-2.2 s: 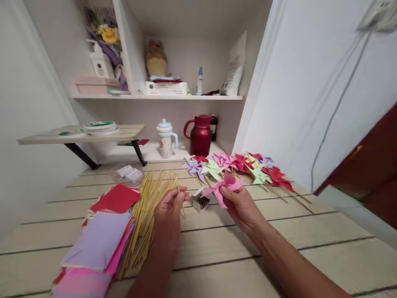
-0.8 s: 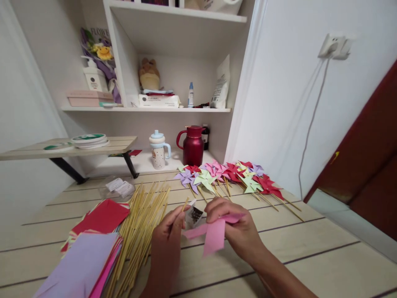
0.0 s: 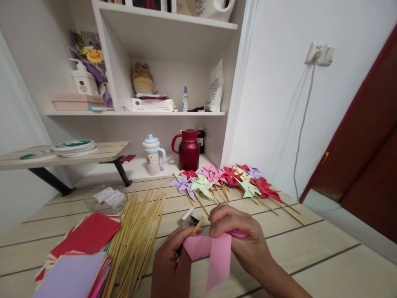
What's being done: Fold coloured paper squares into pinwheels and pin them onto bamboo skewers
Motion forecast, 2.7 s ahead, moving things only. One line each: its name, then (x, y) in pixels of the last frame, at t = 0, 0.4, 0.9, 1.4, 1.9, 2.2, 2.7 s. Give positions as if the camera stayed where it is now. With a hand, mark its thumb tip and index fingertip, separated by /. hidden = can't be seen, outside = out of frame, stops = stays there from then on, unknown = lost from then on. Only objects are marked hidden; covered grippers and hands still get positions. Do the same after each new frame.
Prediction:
pink paper pinwheel: (217, 248) (223, 242) (217, 253) (222, 248) stops
bamboo skewer: (194, 231) (179, 224) (188, 226) (200, 229) (205, 233) (206, 234) (202, 233)
left hand: (193, 237)/(198, 230) (184, 225)/(187, 222) (190, 232)/(194, 224) (191, 242)/(196, 229) (197, 245)/(205, 236) (195, 247)/(204, 235) (192, 246)/(197, 233)
right hand: (212, 233)/(212, 238) (221, 227)/(219, 231) (214, 236)/(208, 244) (218, 235)/(217, 236) (219, 234)/(216, 234) (217, 233)/(215, 234) (216, 232)/(216, 235)

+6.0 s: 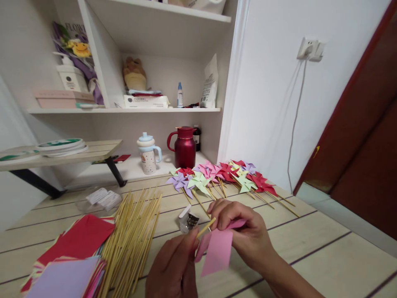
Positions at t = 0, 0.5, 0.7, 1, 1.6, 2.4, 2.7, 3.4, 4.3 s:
pink paper pinwheel: (218, 243) (218, 243) (218, 243) (218, 244) (212, 233) (213, 240) (214, 238) (213, 242) (214, 241)
bamboo skewer: hidden hidden hidden (203, 230) (189, 224) (199, 229) stops
right hand: (215, 229)/(222, 232) (213, 227)/(222, 233) (214, 228)/(223, 233) (213, 227)/(222, 233) (211, 224)/(217, 224) (211, 226)/(218, 230) (212, 225)/(219, 227) (210, 227)/(218, 231) (211, 227)/(220, 231)

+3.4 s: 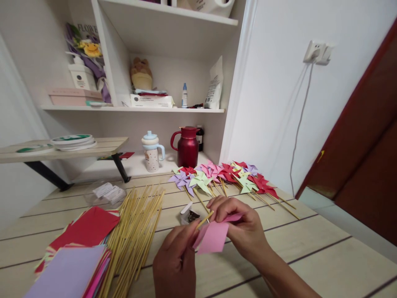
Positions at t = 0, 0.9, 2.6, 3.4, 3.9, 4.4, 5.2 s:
pink paper pinwheel: (214, 234) (215, 234) (221, 242) (225, 245) (218, 243) (210, 225) (175, 204)
bamboo skewer: (202, 223) (202, 222) hidden hidden hidden (198, 221) (183, 232)
right hand: (211, 221)/(219, 224) (212, 221)/(220, 225) (222, 231)/(219, 230) (224, 232)/(221, 229) (221, 233)/(217, 227) (213, 230)/(216, 210) (203, 204)/(203, 213)

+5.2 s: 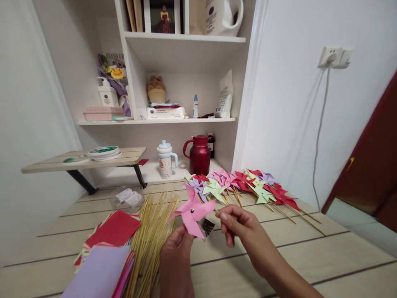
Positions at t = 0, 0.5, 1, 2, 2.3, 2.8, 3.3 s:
pink paper pinwheel: (192, 210) (186, 209) (191, 211) (195, 201) (191, 205) (188, 206) (187, 206)
bamboo skewer: (201, 237) (193, 242) (195, 246) (203, 234) (200, 239) stops
left hand: (196, 224)/(195, 224) (202, 225)/(202, 227) (199, 223)/(201, 234) (193, 221)/(195, 224) (201, 223)/(198, 227) (195, 225)/(195, 234) (187, 220)/(184, 220)
right hand: (220, 211)/(220, 220) (192, 260)/(195, 257) (191, 261)/(199, 266) (198, 245)/(208, 255) (196, 252)/(206, 260) (196, 255)/(205, 262) (198, 255)/(206, 263)

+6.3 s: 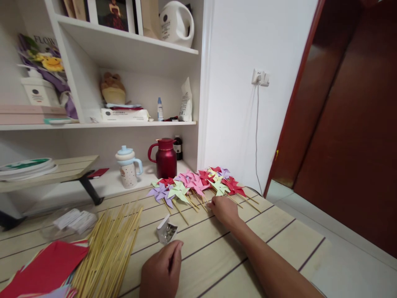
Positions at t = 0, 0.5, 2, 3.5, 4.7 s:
stack of paper squares with lilac top sheet: (51, 293) (51, 293) outside outside outside
left hand: (180, 249)/(183, 246) (179, 248)/(183, 246) outside outside outside

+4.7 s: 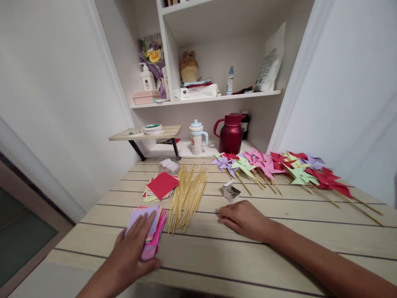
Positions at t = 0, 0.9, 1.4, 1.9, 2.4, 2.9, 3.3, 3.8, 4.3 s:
stack of paper squares with lilac top sheet: (145, 231) (146, 226) (137, 259) (110, 213) (157, 171) (160, 176) (163, 183) stops
left hand: (152, 256)/(154, 216) (148, 255)/(150, 221) (112, 288)/(142, 248) (108, 218)/(111, 222) (147, 180)/(158, 170) (147, 187)/(160, 176) (149, 192)/(165, 181) (157, 201)/(166, 183) (165, 198)/(173, 186)
right hand: (221, 221)/(225, 224) (163, 251)/(152, 250) (176, 218)/(171, 221) (197, 201)/(192, 204) (205, 206)/(198, 211) (209, 215)/(197, 218) (209, 220)/(196, 224) (208, 225)/(196, 228) (207, 226)/(199, 232)

